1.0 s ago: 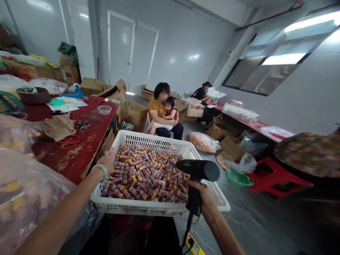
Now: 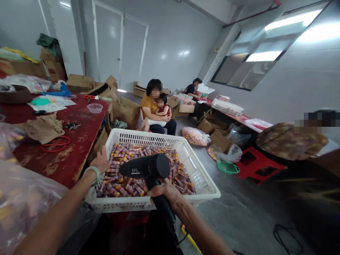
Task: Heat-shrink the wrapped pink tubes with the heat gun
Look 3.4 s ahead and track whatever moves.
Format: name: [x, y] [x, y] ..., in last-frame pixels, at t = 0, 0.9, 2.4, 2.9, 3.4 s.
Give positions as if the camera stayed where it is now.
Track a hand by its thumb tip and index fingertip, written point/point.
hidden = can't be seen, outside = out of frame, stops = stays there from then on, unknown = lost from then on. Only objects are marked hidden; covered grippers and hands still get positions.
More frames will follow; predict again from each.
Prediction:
black heat gun: [150, 171] [156, 157] [225, 195] [206, 163] [180, 157]
right hand: [150, 192]/[149, 183] [152, 171]/[156, 166] [219, 208]/[216, 205] [199, 175]/[201, 174] [175, 171]/[177, 169]

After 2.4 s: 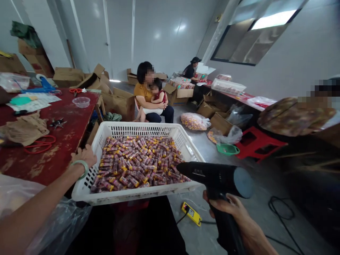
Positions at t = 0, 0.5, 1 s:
black heat gun: [217, 181] [198, 150] [170, 146]
right hand: [209, 196]/[207, 192] [189, 163]/[192, 162] [164, 162]/[167, 159]

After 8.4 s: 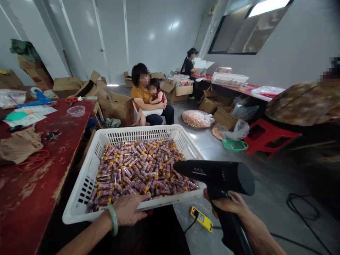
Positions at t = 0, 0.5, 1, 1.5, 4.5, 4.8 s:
black heat gun: [218, 178] [181, 148] [144, 147] [126, 143] hidden [132, 154]
white plastic basket of pink tubes: [141, 171] [141, 169] [141, 170] [137, 172] [136, 178] [137, 180]
left hand: [144, 214]/[147, 196] [143, 209]/[144, 201] [144, 210]/[141, 202] [145, 211]/[139, 203] [143, 210]/[142, 197] [143, 208]/[139, 198]
right hand: [212, 194]/[210, 189] [177, 164]/[180, 161] [141, 163]/[145, 160] [124, 158]/[130, 156] unknown

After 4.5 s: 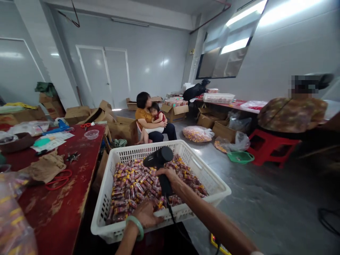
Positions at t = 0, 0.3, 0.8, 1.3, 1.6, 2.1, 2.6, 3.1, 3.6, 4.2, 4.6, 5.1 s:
black heat gun: hidden [148, 166] [148, 172] [152, 166] [151, 158] [178, 162] [192, 169] [203, 174] [201, 176] [186, 175] [177, 162] [158, 169]
left hand: [163, 221]/[159, 210] [162, 220]/[157, 211] [163, 220]/[160, 209] [164, 220]/[158, 210] [163, 220]/[158, 213] [163, 220]/[157, 204] [162, 219]/[157, 203] [162, 219]/[157, 208] [163, 220]/[157, 206] [162, 220]/[157, 206] [163, 220]/[157, 206] [164, 221]/[158, 210]

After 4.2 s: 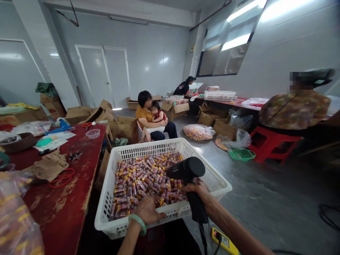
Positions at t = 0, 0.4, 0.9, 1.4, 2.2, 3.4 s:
black heat gun: [186, 171] [177, 159] [159, 166] [158, 174] [176, 182] [178, 166]
right hand: [184, 188]/[186, 188] [172, 171]/[176, 173] [160, 182]/[162, 178] [164, 191]/[163, 184] [184, 203]/[182, 192] [177, 185]/[179, 184]

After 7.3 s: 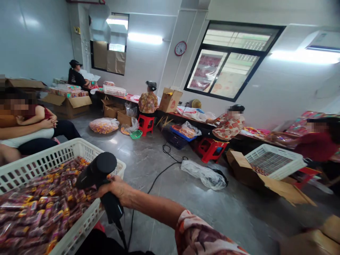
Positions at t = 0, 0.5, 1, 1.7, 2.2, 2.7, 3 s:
black heat gun: [100, 174] [99, 174] [100, 178] [18, 225] [35, 219] [2, 243] outside
white plastic basket of pink tubes: hidden hidden hidden [20, 245] [16, 252] stops
right hand: [94, 204]/[93, 194] [93, 200]/[93, 191] [97, 202]/[99, 195] [29, 248]/[38, 235] [43, 243]/[48, 236] outside outside

